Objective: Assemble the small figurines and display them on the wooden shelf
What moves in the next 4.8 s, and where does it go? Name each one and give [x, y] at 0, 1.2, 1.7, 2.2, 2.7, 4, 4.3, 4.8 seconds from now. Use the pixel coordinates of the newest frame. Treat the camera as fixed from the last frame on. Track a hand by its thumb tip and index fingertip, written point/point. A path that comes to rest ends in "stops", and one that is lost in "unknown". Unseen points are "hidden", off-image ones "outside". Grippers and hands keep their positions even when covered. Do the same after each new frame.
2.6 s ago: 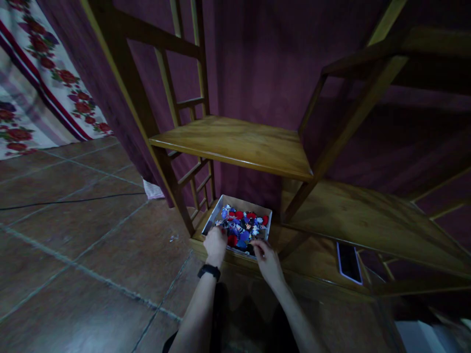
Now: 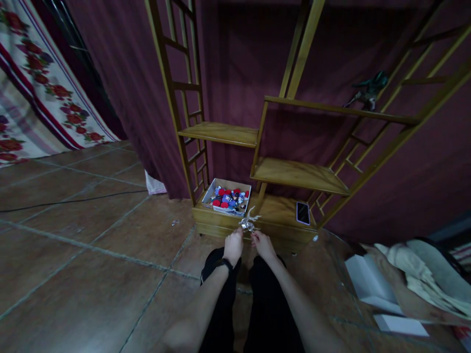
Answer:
left hand: [240, 236]/[242, 232] [239, 245]/[242, 241] [242, 244]/[246, 235] [241, 240]/[246, 230] [242, 236]/[246, 230] unknown

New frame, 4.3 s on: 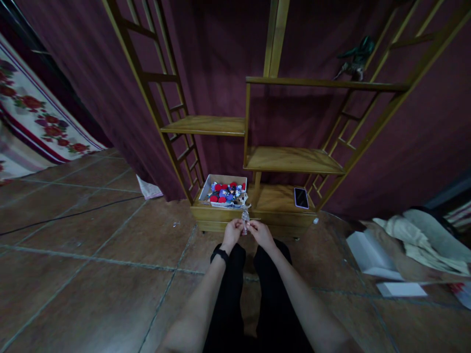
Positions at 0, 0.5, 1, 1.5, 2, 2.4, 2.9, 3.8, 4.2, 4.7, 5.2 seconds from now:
right hand: [248, 227]/[245, 228] [253, 218]/[249, 223] [253, 220]/[250, 223] [253, 219]/[251, 220] [254, 225]/[250, 220] [258, 218]/[253, 218] [259, 218]/[254, 216] [262, 213]/[255, 217] [260, 214]/[253, 217] [253, 222]/[251, 223] [256, 225]/[254, 224]

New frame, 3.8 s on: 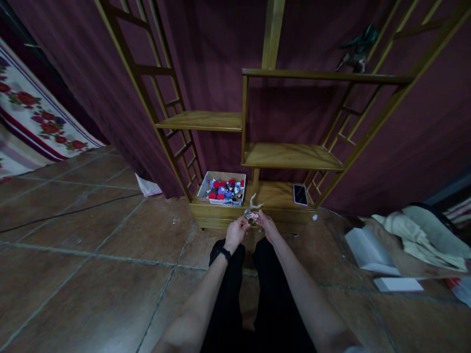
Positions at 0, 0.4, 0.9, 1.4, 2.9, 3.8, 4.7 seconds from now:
small silver figurine: [250, 213] [248, 211] [247, 211] [252, 212] [256, 218] [257, 227] [258, 224]
right hand: [260, 210]/[253, 214] [258, 212]/[251, 215] [251, 219]/[249, 220] [254, 222]/[253, 221] [255, 225]/[249, 222] [256, 230]/[249, 222] [257, 229]/[251, 231]

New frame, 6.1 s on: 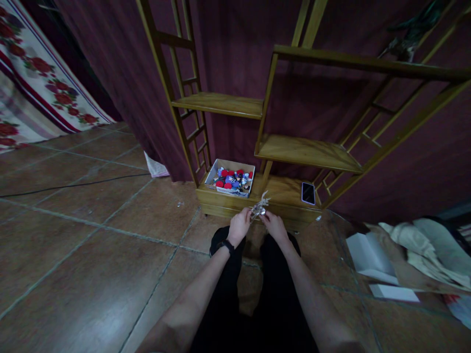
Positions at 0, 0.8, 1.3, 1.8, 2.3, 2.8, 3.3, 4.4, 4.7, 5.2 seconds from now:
left hand: [251, 213]/[252, 212] [251, 214]/[252, 212] [253, 216]/[253, 216] [252, 215]/[252, 216] [252, 215]/[251, 216] [255, 219]/[253, 220] [254, 224]/[258, 221] stops

